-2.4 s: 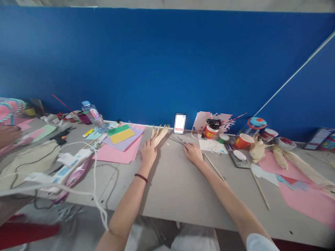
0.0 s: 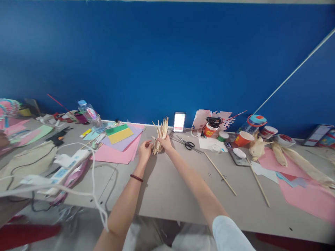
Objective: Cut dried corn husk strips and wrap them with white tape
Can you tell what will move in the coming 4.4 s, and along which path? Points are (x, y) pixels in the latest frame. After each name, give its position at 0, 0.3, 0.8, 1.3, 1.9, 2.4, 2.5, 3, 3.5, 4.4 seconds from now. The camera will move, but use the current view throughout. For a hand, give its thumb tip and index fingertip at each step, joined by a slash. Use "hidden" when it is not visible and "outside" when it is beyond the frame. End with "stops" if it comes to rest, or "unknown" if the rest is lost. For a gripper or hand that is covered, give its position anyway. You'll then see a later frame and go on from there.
bundle of dried corn husks: (161, 135) (164, 134) (166, 132) (168, 139) stops
wide corn husk strip: (152, 143) (148, 139) (154, 137) (161, 137) (175, 152) (174, 163) (174, 163) (179, 152) (179, 151) (185, 155)
long wooden stick: (220, 174) (220, 174) (220, 174) (220, 174) (220, 174) (220, 174) (220, 174) (220, 174) (219, 170) (192, 168)
left hand: (152, 144)/(152, 141) (147, 142)/(143, 135) (153, 141)/(154, 137) (165, 145)/(161, 138) (179, 156)/(180, 160) (171, 150)/(171, 151) (169, 148)/(169, 149) (182, 160)/(182, 160) (179, 157)/(177, 155) (181, 162)/(180, 160)
right hand: (157, 138)/(161, 134) (160, 138)/(167, 130) (160, 138)/(157, 133) (166, 148)/(166, 151) (180, 166)/(181, 169) (178, 174)/(180, 176) (178, 173)/(180, 175) (189, 166)/(188, 166) (220, 171)/(218, 173) (185, 164)/(188, 167)

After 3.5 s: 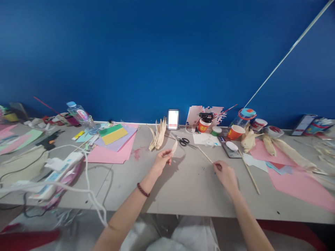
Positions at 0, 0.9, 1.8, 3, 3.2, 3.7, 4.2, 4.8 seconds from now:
wide corn husk strip: (174, 148) (180, 151) (184, 152) (185, 153) (186, 153) (186, 152) (186, 154) (180, 152)
long wooden stick: (211, 164) (183, 163) (184, 164) (189, 161) (191, 160) (187, 164) (192, 160) (212, 156)
left hand: (174, 154)/(173, 152) (177, 159)/(176, 157) (178, 158)/(177, 156) (181, 161)/(180, 154) (181, 162)/(181, 155) (181, 159)/(181, 163) (181, 160)/(180, 165) (178, 157)/(178, 160)
right hand: (214, 165)/(213, 167) (180, 160)/(184, 163) (179, 159)/(177, 160) (185, 156)/(186, 162) (188, 154)/(189, 160) (182, 159)/(180, 162) (189, 154)/(190, 159) (209, 146)/(208, 143)

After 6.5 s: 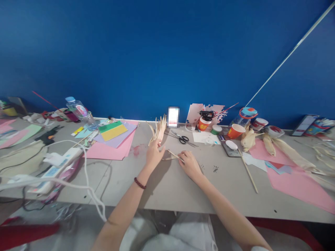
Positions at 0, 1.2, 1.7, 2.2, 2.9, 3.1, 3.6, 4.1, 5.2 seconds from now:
thin corn husk strip: hidden hidden hidden hidden hidden hidden hidden (162, 141) (174, 147)
left hand: (163, 147)/(162, 142) (155, 142)/(154, 143) (151, 138)/(151, 138) (153, 140)/(155, 140) (156, 146)/(157, 142) (157, 145)/(158, 144) (158, 146)/(159, 145) (157, 145)/(158, 139) (170, 148)/(172, 152)
right hand: (180, 159)/(178, 157) (160, 144)/(156, 139) (159, 145)/(156, 138) (159, 144)/(155, 141) (160, 143)/(157, 144) (160, 144)/(156, 145) (160, 145)/(157, 146) (162, 143)/(162, 144) (178, 148)/(178, 150)

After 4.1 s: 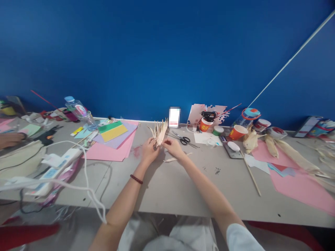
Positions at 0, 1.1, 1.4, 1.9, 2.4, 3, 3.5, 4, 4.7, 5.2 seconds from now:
thin corn husk strip: (163, 142) (175, 149) (173, 148) (175, 153) (175, 152) (174, 151) (173, 151) (173, 152) stops
left hand: (158, 146)/(159, 140) (171, 149)/(173, 153) (169, 148)/(173, 148) (175, 154)/(176, 158) (175, 153)/(174, 158) (174, 151)/(172, 155) (173, 152)/(172, 149) (174, 152)/(172, 153) (176, 154)/(174, 156) (176, 155)/(175, 156)
right hand: (163, 144)/(163, 145) (179, 150)/(179, 151) (178, 153)/(175, 154) (178, 151)/(176, 152) (175, 153)/(174, 153) (173, 154)/(173, 154) (174, 154)/(173, 155) (174, 155)/(174, 155) (177, 157)/(175, 154) (177, 156)/(171, 153)

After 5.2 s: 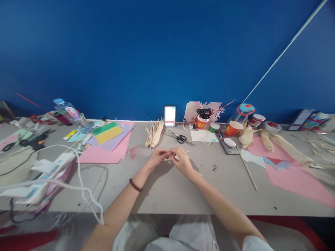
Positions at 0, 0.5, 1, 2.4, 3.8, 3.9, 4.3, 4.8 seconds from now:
left hand: (172, 154)/(171, 155) (171, 154)/(170, 154) (171, 153)/(169, 153) (166, 148)/(165, 149) (169, 150)/(167, 152) stops
right hand: (173, 155)/(167, 153) (173, 154)/(172, 148) (174, 152)/(174, 146) (176, 149)/(176, 150) (171, 152)/(170, 155) stops

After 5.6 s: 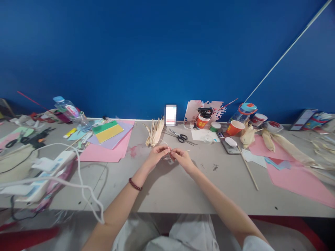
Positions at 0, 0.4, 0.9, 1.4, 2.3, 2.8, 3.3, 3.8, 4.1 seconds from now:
thin corn husk strip: (167, 146) (169, 145) (172, 149) (172, 150) (172, 151) (174, 148) (168, 141) (165, 140) (164, 139)
left hand: (170, 150)/(170, 151) (171, 150)/(171, 152) (171, 153)/(171, 156) (171, 152)/(172, 154) (171, 152)/(171, 156) (171, 151)/(172, 151) (166, 146)/(168, 146) (165, 145)/(167, 146) (165, 145)/(166, 144)
right hand: (171, 152)/(171, 155) (173, 150)/(171, 149) (173, 151)/(173, 152) (174, 151)/(172, 153) (174, 152)/(174, 155) (177, 146)/(174, 148) (184, 140)/(181, 138) stops

